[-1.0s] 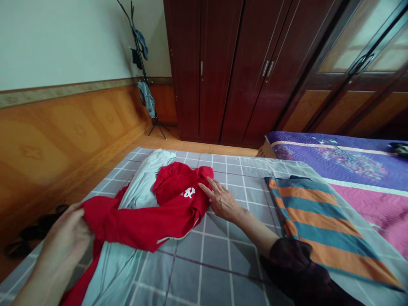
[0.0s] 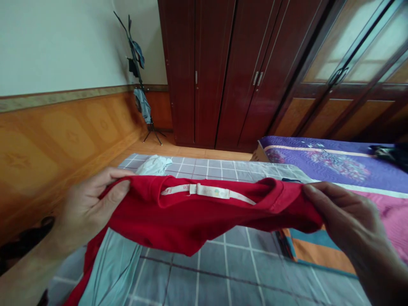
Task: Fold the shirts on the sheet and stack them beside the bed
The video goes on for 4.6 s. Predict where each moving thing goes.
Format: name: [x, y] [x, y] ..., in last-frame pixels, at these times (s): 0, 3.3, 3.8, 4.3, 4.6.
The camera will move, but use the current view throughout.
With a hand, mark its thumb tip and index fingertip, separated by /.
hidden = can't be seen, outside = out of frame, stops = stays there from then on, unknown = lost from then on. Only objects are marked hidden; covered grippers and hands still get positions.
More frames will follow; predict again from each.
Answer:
red T-shirt with white print: [204, 217] [216, 159] [211, 228] [209, 235] [208, 225]

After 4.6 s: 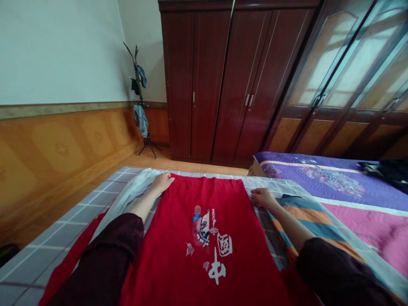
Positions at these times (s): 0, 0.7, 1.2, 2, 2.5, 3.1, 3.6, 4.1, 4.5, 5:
red T-shirt with white print: [204, 251] [206, 245] [205, 242] [206, 246] [207, 248] [204, 250] stops
left hand: [173, 180]/[173, 180] [166, 174]/[166, 176] [166, 175]/[166, 176] [166, 177]/[166, 177] [167, 177]/[166, 178] [182, 185]/[177, 177] [172, 208]/[168, 196] [187, 240]/[185, 217] [170, 255]/[164, 228] outside/[177, 266]
right hand: [248, 192]/[248, 194] [240, 183]/[242, 186] [243, 180]/[244, 182] [217, 193]/[222, 184] [227, 187]/[236, 178] [210, 196]/[214, 185] [210, 195]/[214, 185] [204, 201]/[209, 189] [241, 205]/[249, 196] [207, 280]/[205, 244]

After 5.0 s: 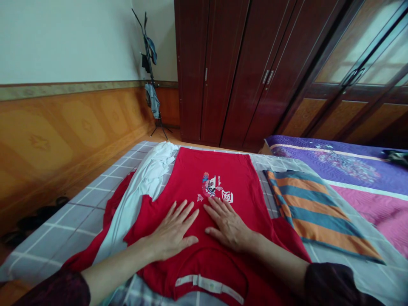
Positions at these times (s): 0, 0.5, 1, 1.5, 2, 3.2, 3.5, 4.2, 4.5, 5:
left hand: [189, 232]/[192, 206] [223, 277]/[233, 249] [268, 280]/[273, 251] [267, 281]/[274, 254] [235, 202]/[236, 203] [256, 297]/[253, 287] [258, 293]/[252, 291] [194, 222]/[193, 222] [138, 224]/[135, 224] [137, 220]/[139, 224]
right hand: [214, 217]/[214, 196] [300, 249]/[301, 243] [323, 260]/[317, 263] [310, 246]/[307, 251] [257, 229]/[252, 221] [246, 214]/[243, 197] [241, 207]/[243, 192] [222, 225]/[220, 204] [217, 235]/[213, 210] [218, 239]/[213, 215]

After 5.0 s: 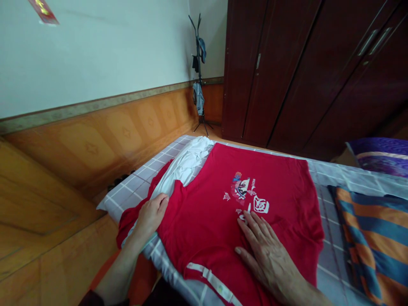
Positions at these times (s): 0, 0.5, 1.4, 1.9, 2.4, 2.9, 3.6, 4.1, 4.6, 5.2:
left hand: [168, 199]/[169, 204] [175, 210]/[170, 211] [189, 192]/[187, 195] [185, 242]/[192, 231] [167, 243]/[182, 233] [166, 235]/[173, 236] [171, 238]/[180, 239] [171, 236]/[180, 238] [184, 228]/[188, 231] [192, 235]/[195, 211]
right hand: [238, 248]/[238, 220] [238, 247]/[238, 221] [239, 247]/[237, 221] [236, 242]/[235, 220] [197, 193]/[198, 190] [204, 189]/[204, 193] [209, 200]/[213, 184] [209, 204]/[211, 190] [199, 201]/[195, 195] [194, 195]/[197, 178]

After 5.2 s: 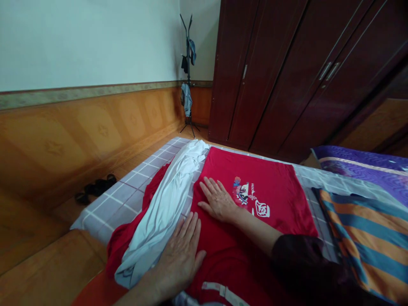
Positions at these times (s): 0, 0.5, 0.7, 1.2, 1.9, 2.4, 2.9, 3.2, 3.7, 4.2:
red T-shirt with white print: [244, 217] [244, 217] [244, 217] [244, 217] [251, 223] [247, 251] [249, 205] [245, 205] [248, 202] [248, 202]
left hand: [201, 248]/[202, 221] [208, 230]/[211, 207] [212, 223]/[212, 199] [181, 272]/[213, 268] [173, 245]/[206, 253] [189, 280]/[186, 279] [226, 167]/[225, 168] [223, 168]/[221, 167] [237, 170]/[241, 166] [246, 191]/[243, 176]
right hand: [199, 203]/[200, 184] [239, 225]/[238, 200] [259, 240]/[258, 214] outside outside unknown

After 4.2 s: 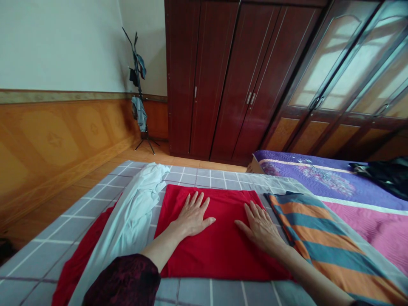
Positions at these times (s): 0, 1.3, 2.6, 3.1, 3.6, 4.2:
left hand: [214, 218]/[208, 198] [202, 206]/[200, 193] [164, 245]/[166, 228] [146, 263]/[147, 259] [148, 267]/[147, 255] [185, 251]/[192, 232]
right hand: [234, 221]/[240, 204] [229, 213]/[235, 198] [220, 265]/[218, 233] [291, 264]/[286, 245] [302, 265]/[282, 247] [260, 264]/[253, 237]

